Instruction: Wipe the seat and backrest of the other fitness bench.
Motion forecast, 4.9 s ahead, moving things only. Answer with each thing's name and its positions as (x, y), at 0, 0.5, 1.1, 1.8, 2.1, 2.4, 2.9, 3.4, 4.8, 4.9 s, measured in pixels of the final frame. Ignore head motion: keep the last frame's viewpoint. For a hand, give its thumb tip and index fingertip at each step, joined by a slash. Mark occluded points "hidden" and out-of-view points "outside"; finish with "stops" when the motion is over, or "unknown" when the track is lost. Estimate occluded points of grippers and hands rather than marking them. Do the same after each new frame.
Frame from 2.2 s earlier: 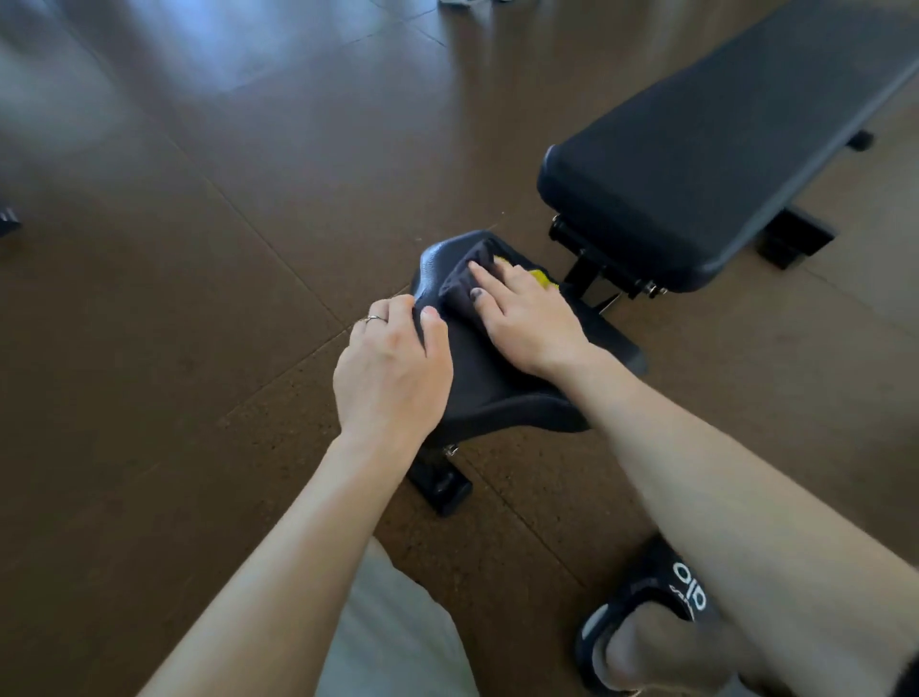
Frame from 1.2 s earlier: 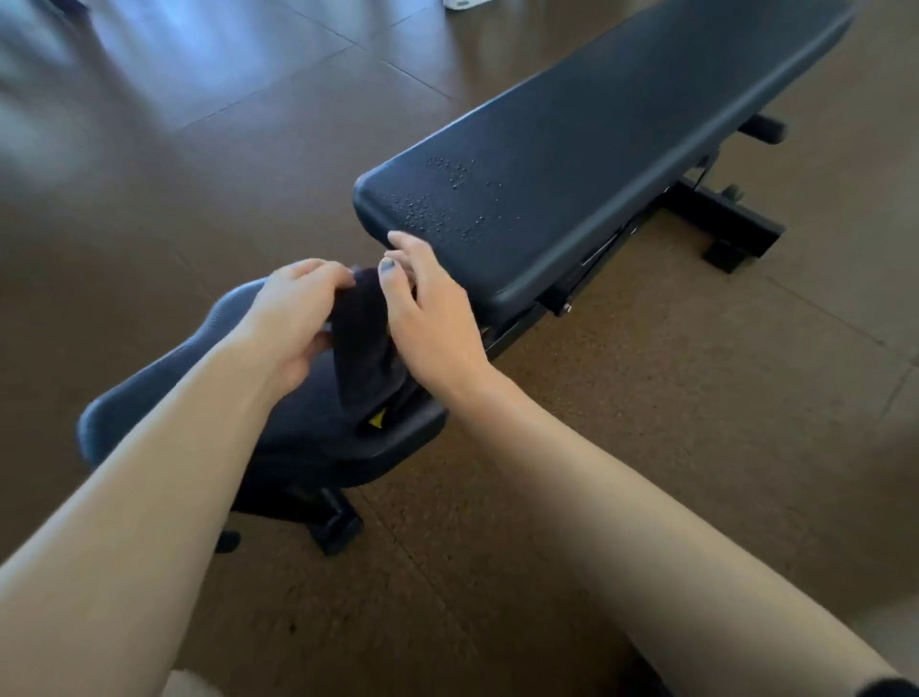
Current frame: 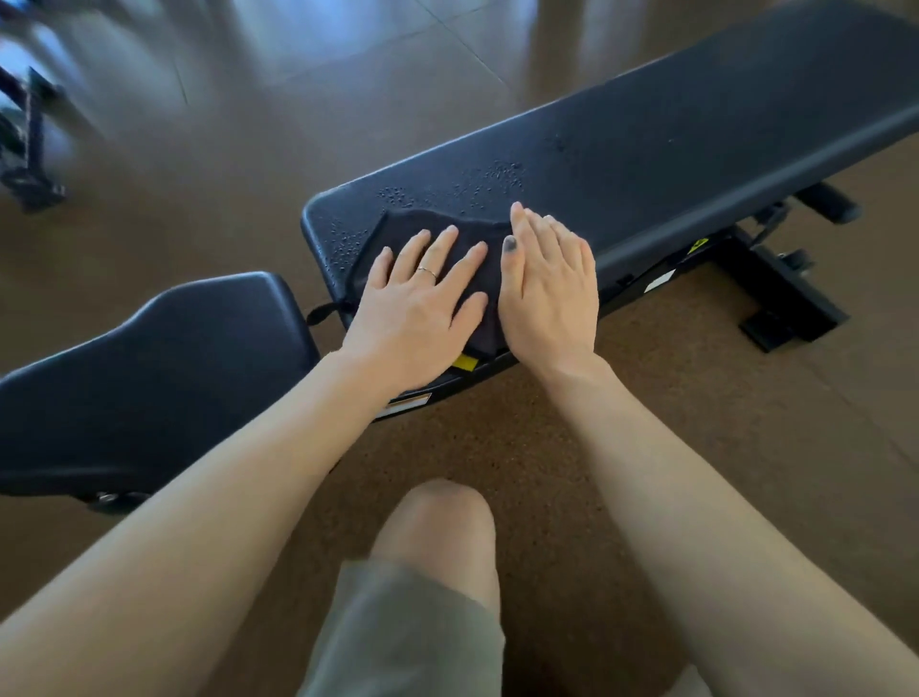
dark gray cleaning cloth with yellow tag: (428, 285) (427, 233) (392, 236) (415, 292) (388, 248) (392, 252) (356, 243) (379, 279) (458, 302) (469, 292)
left hand: (477, 292)/(476, 245) (464, 240)/(466, 199) (426, 235)/(429, 198) (453, 307)/(471, 264) (419, 249)/(427, 213) (420, 249)/(431, 217) (384, 241)/(376, 208) (411, 276)/(413, 236) (469, 349)/(489, 286) (485, 333)/(501, 271)
right hand: (519, 237)/(523, 205) (524, 235)/(527, 209) (526, 239)/(533, 205) (527, 239)/(533, 211) (525, 240)/(532, 215) (523, 235)/(529, 214) (524, 239)/(528, 215) (525, 238)/(530, 214) (628, 217)/(638, 274) (634, 222)/(640, 277)

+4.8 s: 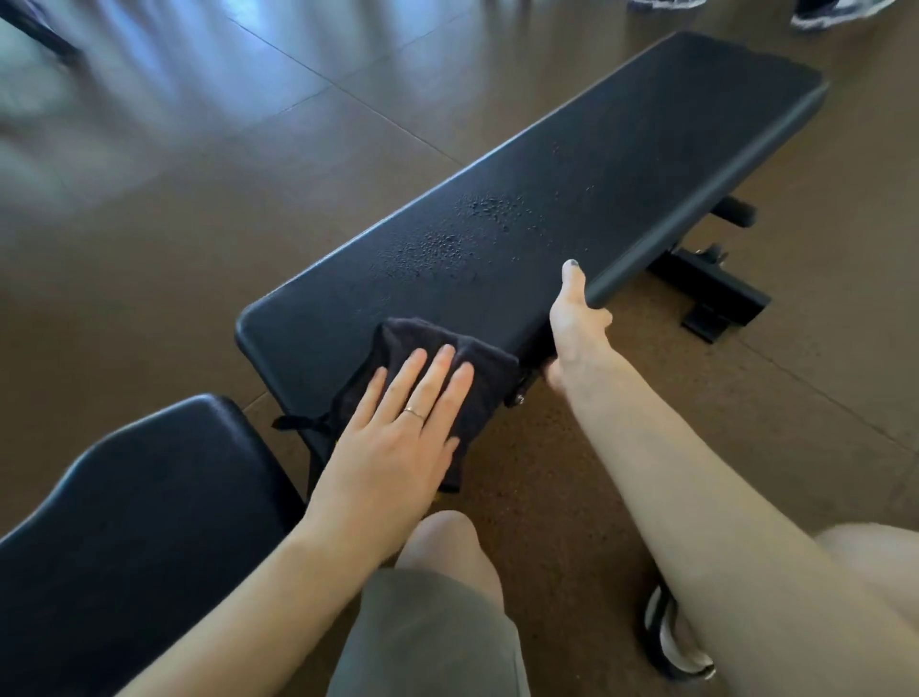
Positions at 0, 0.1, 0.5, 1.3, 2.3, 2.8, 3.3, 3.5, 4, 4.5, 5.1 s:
dark gray cleaning cloth with yellow tag: (427, 394) (436, 381) (442, 380) (435, 252) (494, 219) (343, 271) (390, 301) (424, 248) (463, 283) (475, 332) (523, 311)
left hand: (449, 441)/(454, 370) (462, 420)/(463, 352) (467, 419)/(474, 356) (462, 251)/(463, 218) (520, 221)/(529, 194) (362, 259)/(357, 231) (421, 309)/(415, 268) (457, 249)/(448, 212) (485, 293)/(487, 251) (510, 346)/(505, 291) (553, 325)/(548, 272)
right hand: (569, 268)/(589, 313) (575, 271)/(591, 315) (590, 276)/(591, 309) (587, 275)/(579, 302) (589, 282)/(583, 301) (591, 279)/(575, 297) (590, 281)/(578, 300) (590, 279)/(578, 298) (590, 276)/(578, 298) (586, 273)/(583, 306) (639, 249)/(594, 286)

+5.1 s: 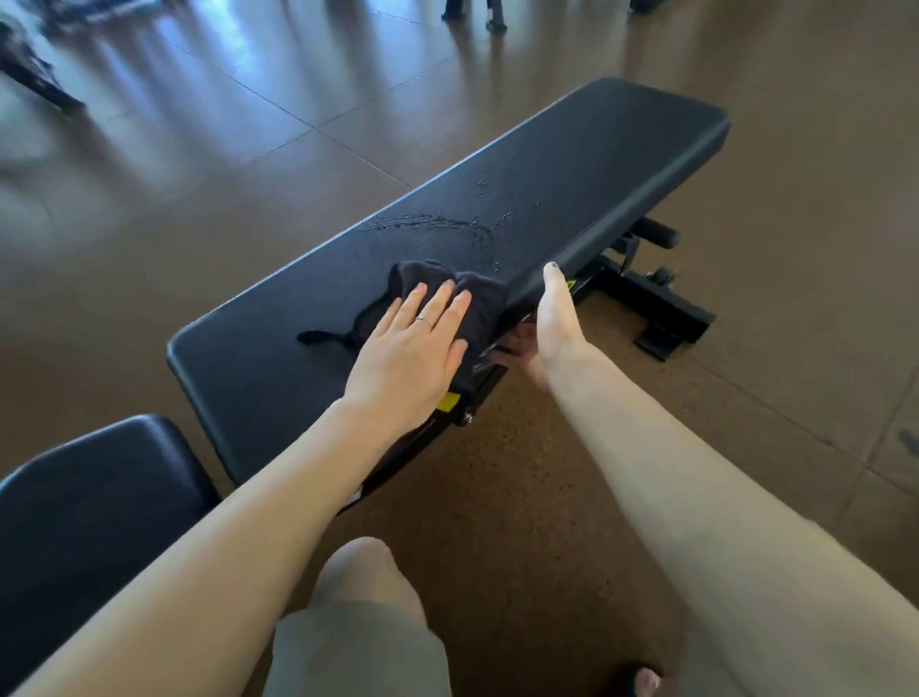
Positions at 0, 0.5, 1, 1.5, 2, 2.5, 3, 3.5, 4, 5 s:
dark gray cleaning cloth with yellow tag: (434, 325) (458, 302) (471, 292) (470, 294) (442, 250) (425, 253) (417, 250) (367, 232) (378, 228) (451, 261)
left hand: (460, 337)/(457, 289) (482, 312)/(472, 269) (497, 310)/(485, 269) (490, 312)/(490, 268) (451, 254)/(464, 226) (437, 258)/(447, 228) (430, 256)/(441, 227) (363, 218)/(361, 229) (372, 212)/(369, 223) (467, 271)/(467, 234)
right hand: (541, 266)/(515, 302) (561, 206)/(559, 263) (562, 213)/(554, 256) (570, 214)/(566, 262) (567, 208)/(561, 253) stops

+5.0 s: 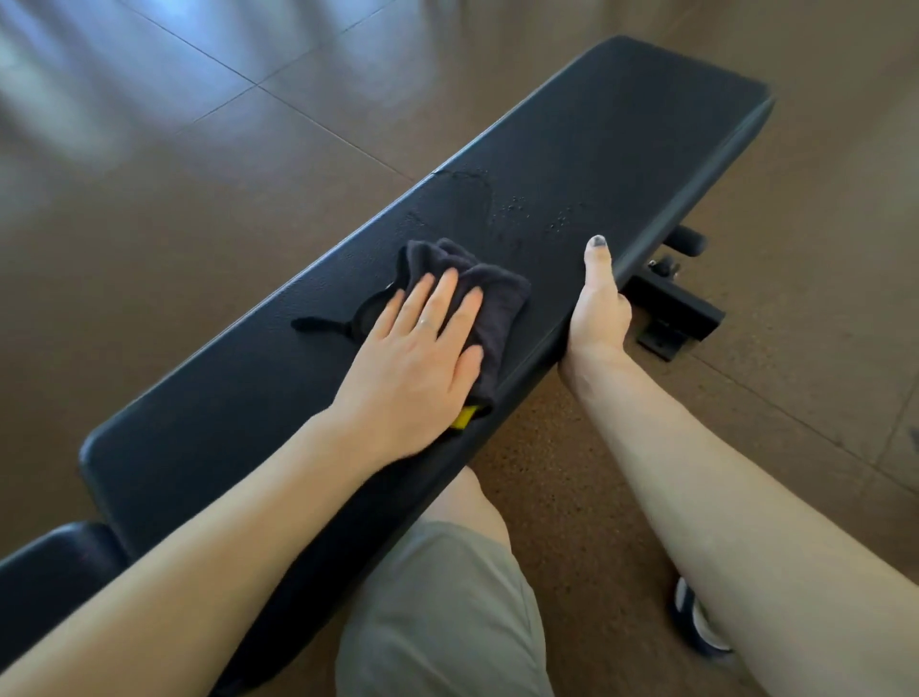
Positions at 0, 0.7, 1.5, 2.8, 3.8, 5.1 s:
dark gray cleaning cloth with yellow tag: (449, 320) (530, 306) (508, 330) (526, 257) (467, 207) (458, 225)
left hand: (473, 339)/(468, 279) (551, 347)/(537, 280) (529, 374)/(518, 311) (542, 268)/(536, 224) (475, 212)/(476, 186) (486, 241)/(468, 192)
right hand: (590, 235)/(579, 275) (644, 228)/(558, 267) (642, 250)/(579, 282) (632, 276)/(586, 281) stops

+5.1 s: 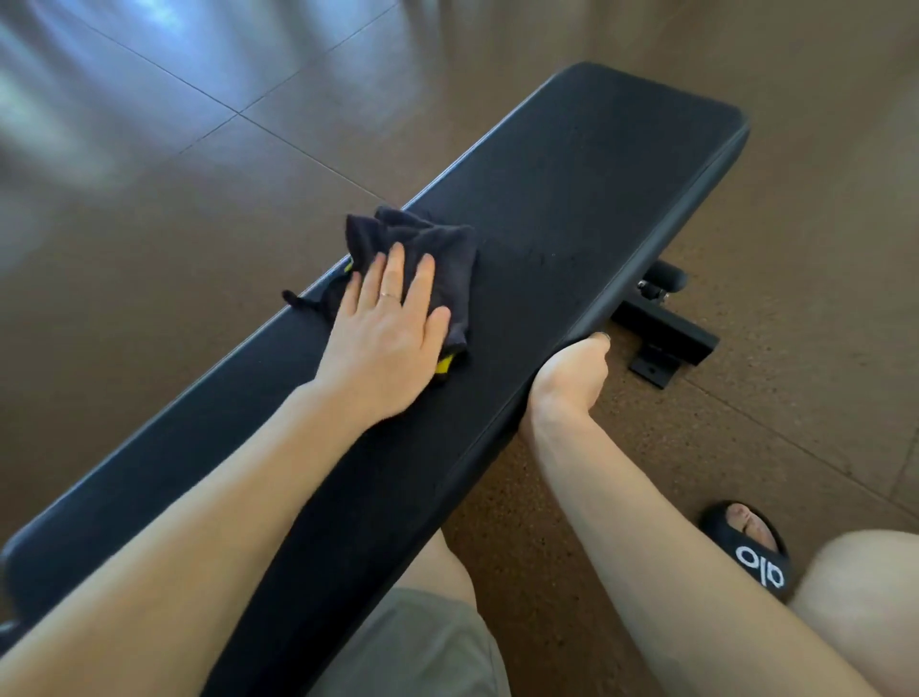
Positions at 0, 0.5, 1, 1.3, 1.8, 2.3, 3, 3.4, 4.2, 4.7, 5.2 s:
dark gray cleaning cloth with yellow tag: (405, 287) (462, 328) (490, 365) (525, 336) (546, 323) (562, 299) (558, 295) (550, 308) (564, 247) (547, 215) (554, 201)
left hand: (435, 304)/(416, 250) (486, 353)/(475, 290) (516, 405)/(510, 330) (551, 385)/(546, 307) (558, 367)/(546, 301) (582, 338)/(565, 275) (585, 331)/(564, 268) (570, 354)/(559, 287) (575, 266)/(578, 213) (560, 232)/(559, 188) (571, 218)/(570, 175)
right hand: (596, 336)/(558, 329) (595, 332)/(561, 332) (602, 358)/(579, 355) (658, 270)/(615, 287) (647, 204)/(606, 259) (621, 209)/(611, 257) (627, 210)/(623, 247) (629, 211)/(629, 249) (631, 208)/(629, 250) (637, 209)/(626, 247) (639, 207)/(626, 241)

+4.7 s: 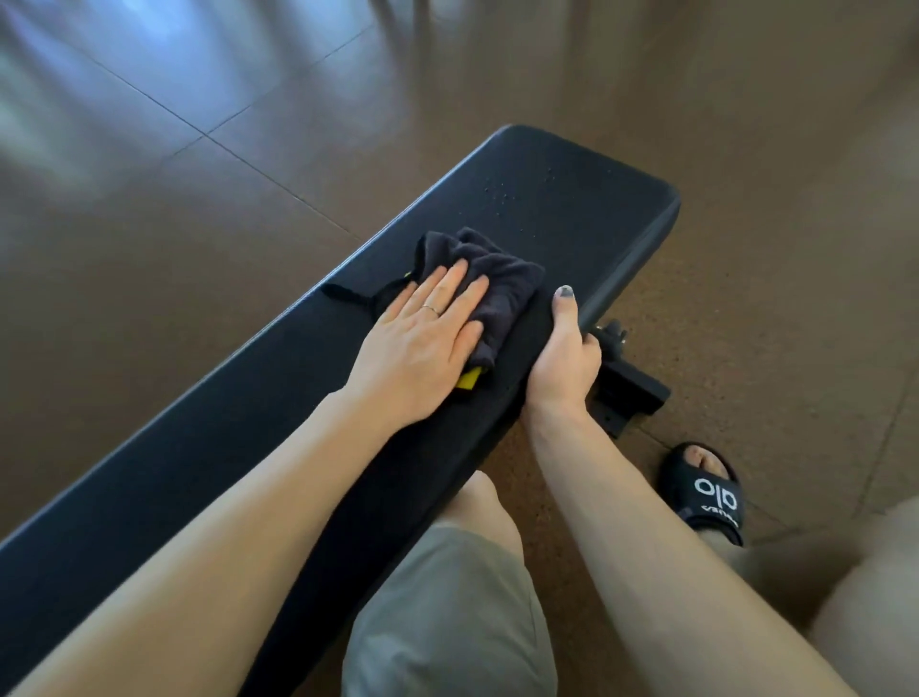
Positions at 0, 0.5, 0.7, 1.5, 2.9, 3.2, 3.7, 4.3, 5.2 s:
dark gray cleaning cloth with yellow tag: (464, 297) (473, 282) (483, 342) (327, 299) (493, 310) (475, 363) (500, 359) (513, 343) (520, 318)
left hand: (475, 318)/(478, 268) (489, 302)/(491, 254) (492, 373)/(505, 321) (332, 298)/(314, 267) (499, 338)/(494, 281) (491, 406)/(483, 341) (504, 411)/(506, 340) (521, 392)/(518, 323) (543, 352)/(534, 294)
right hand: (558, 292)/(558, 319) (561, 289)/(556, 314) (565, 294)/(552, 315) (564, 291)/(553, 310) (563, 275)/(534, 300) (593, 272)/(539, 293) (613, 293)/(552, 310) (627, 257)/(565, 284) (603, 229)/(604, 286)

